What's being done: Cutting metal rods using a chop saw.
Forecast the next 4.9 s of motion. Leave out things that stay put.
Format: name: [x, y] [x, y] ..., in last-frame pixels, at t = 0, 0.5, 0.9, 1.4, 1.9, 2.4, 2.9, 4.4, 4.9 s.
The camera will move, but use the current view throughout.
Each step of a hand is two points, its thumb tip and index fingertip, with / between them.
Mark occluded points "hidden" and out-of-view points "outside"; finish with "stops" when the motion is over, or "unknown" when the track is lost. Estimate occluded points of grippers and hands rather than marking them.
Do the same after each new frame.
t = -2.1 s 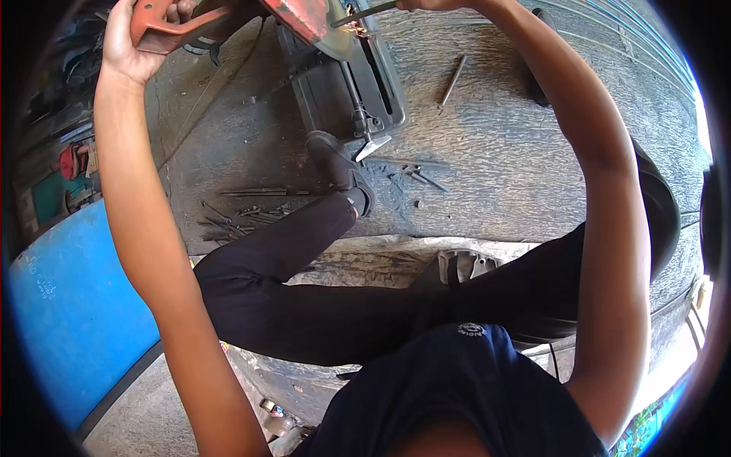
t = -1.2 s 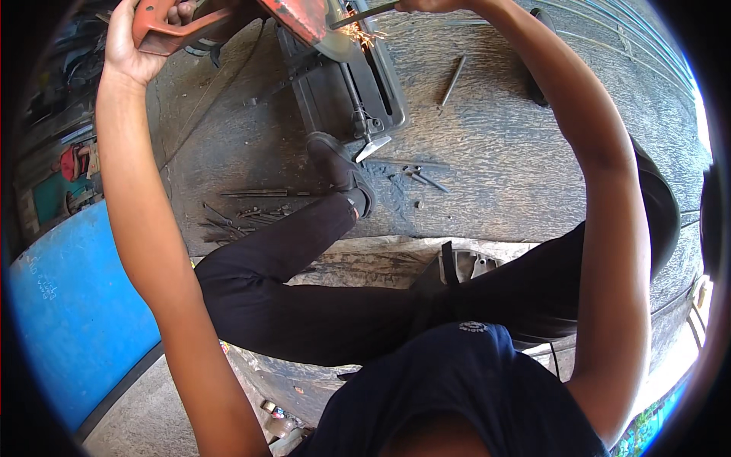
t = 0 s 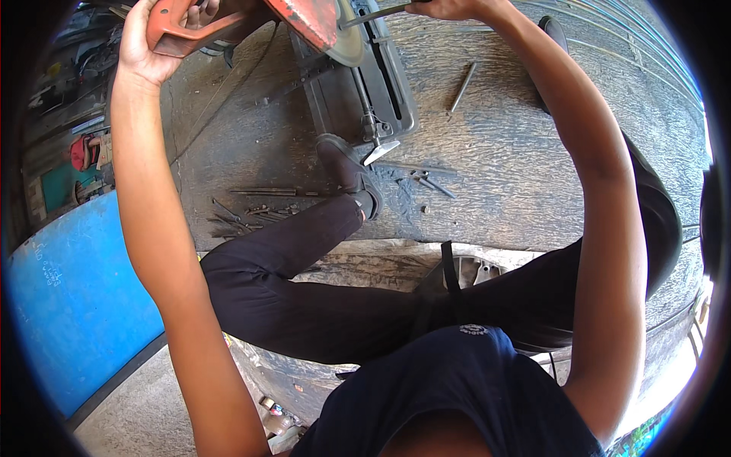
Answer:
metal rod: [400, 9] [400, 7] [398, 6] [404, 8] [454, 65] [467, 80] [426, 63] [416, 69] [413, 68]
red and black chop saw: [331, 53] [332, 52] [331, 51] [331, 51] [316, 56] [306, 54] [316, 54] stops
right hand: [409, 10]/[418, 7] [404, 9]/[414, 2] [404, 8]/[422, 5] [404, 12]/[425, 4] [453, 68]/[466, 71] [472, 82]/[474, 103] [425, 67]/[427, 68] [412, 74]/[421, 79] [405, 67]/[414, 77]

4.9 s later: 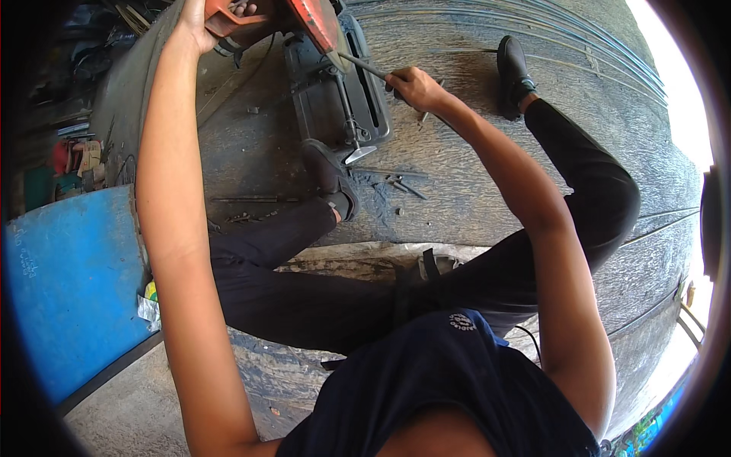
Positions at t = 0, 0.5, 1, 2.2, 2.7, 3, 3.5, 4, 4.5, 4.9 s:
metal rod: [391, 79] [407, 91] [411, 90] [406, 96] [400, 90] [398, 85] [393, 79] [399, 83] [409, 90] [398, 84]
right hand: [384, 77]/[391, 88] [390, 81]/[394, 91] [391, 73]/[386, 87] [386, 78]/[382, 99] [382, 76]/[384, 88] [390, 75]/[388, 91] [391, 75]/[388, 77] stops

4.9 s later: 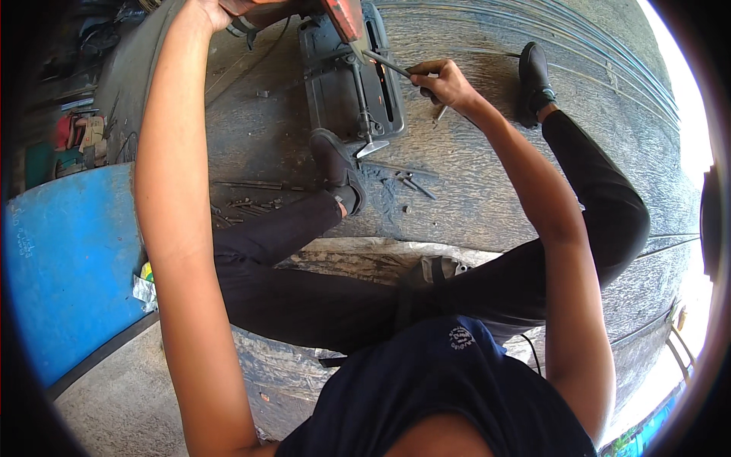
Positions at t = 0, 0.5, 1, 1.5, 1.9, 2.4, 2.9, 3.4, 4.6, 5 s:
metal rod: [418, 80] [432, 74] [413, 74] [414, 79] [414, 80] [416, 81] [417, 83] [420, 84] outside [444, 0]
red and black chop saw: [335, 54] [336, 54] [334, 55] [335, 55] [335, 54] [335, 53] [335, 55] [335, 54] [294, 38] [294, 38]
left hand: outside outside outside outside outside outside outside outside [499, 155]/[509, 138] [288, 84]/[355, 16]
right hand: [410, 79]/[407, 77] [419, 67]/[418, 66] [408, 75]/[407, 67] [409, 83]/[407, 77] [406, 77]/[402, 73] [409, 75]/[403, 76] [407, 81]/[406, 77] [413, 79]/[408, 76] outside [562, 30]/[546, 24]

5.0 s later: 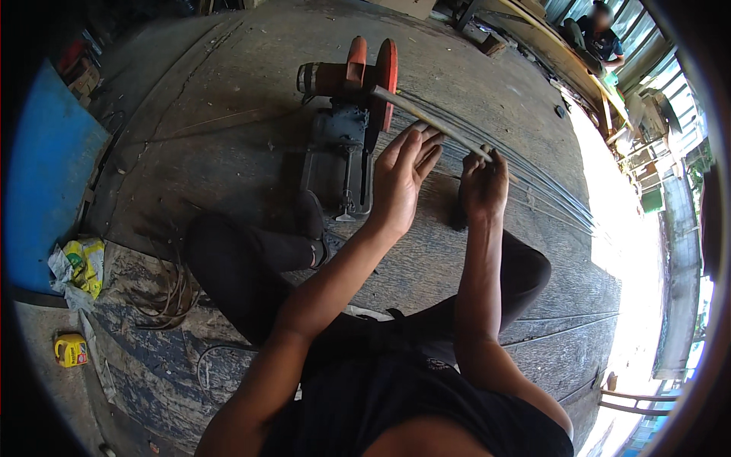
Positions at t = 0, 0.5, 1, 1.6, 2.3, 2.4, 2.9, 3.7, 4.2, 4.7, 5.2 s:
metal rod: [445, 129] [434, 133] [462, 140] [417, 132] [376, 128] [369, 129] [363, 131] [278, 153] [259, 213] [219, 214] [228, 208]
left hand: [412, 132]/[430, 123] [428, 147]/[431, 128] [327, 121]/[356, 118] [291, 113]/[312, 104] [312, 119]/[328, 105] [324, 121]/[336, 105] [345, 125]/[350, 112] [262, 224]/[242, 208] [185, 172]/[172, 167] [163, 215]/[149, 210] [166, 216]/[152, 210]
right hand: [496, 151]/[489, 148] [487, 155]/[475, 147] [449, 129]/[431, 114] [418, 129]/[404, 106] [437, 140]/[420, 120] [442, 144]/[424, 123] [442, 145]/[428, 133] [335, 168]/[325, 169] [288, 216]/[277, 214] [233, 212]/[228, 216] [239, 208]/[237, 204]

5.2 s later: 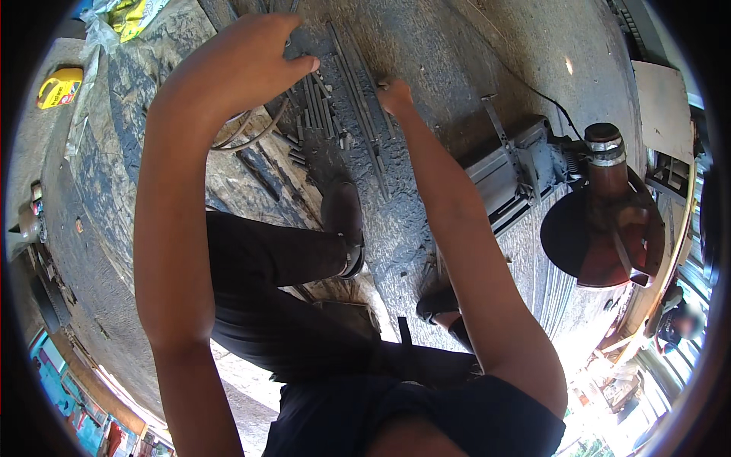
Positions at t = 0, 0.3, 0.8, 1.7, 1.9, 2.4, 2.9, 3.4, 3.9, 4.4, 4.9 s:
metal rod: [375, 87] [368, 89] [362, 89] [362, 92] [366, 103] stops
left hand: [309, 62]/[288, 22] [316, 63]/[298, 23] [319, 64]/[299, 25] [329, 63]/[309, 19] [340, 67]/[320, 24] [338, 35]/outside [457, 36]/outside [595, 166]/[594, 111] [513, 57]/outside [515, 52]/outside [509, 55]/outside
right hand: [380, 90]/[380, 83] [371, 91]/[371, 82] [369, 94]/[368, 85] [366, 91]/[369, 83] [372, 96]/[375, 90] [401, 227]/[399, 222] [439, 251]/[435, 253] [448, 230]/[441, 225] [451, 226]/[462, 229] [464, 243]/[454, 229] [473, 253]/[461, 236]

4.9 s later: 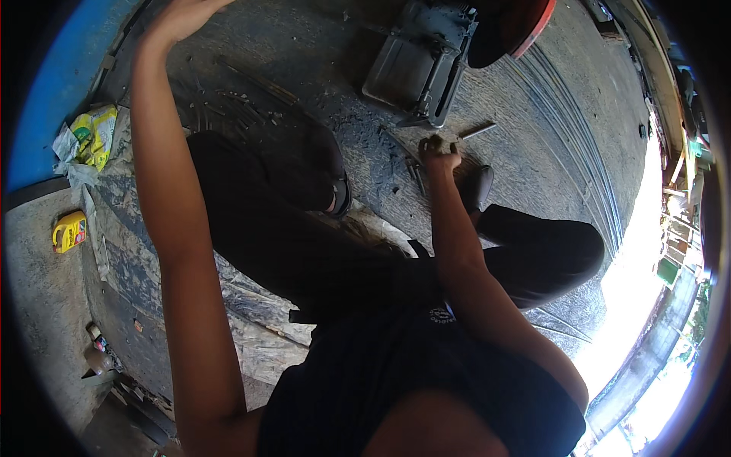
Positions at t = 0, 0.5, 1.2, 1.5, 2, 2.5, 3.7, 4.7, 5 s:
left hand: outside outside outside outside outside [242, 0]/outside [248, 1]/outside outside outside
right hand: [451, 138]/[434, 133] [393, 135]/[388, 133] [394, 130]/[392, 124] [426, 129]/[415, 132] [419, 130]/[416, 132] [411, 133]/[400, 135] [374, 144]/[367, 143] [406, 129]/[397, 125] [446, 137]/[439, 133]

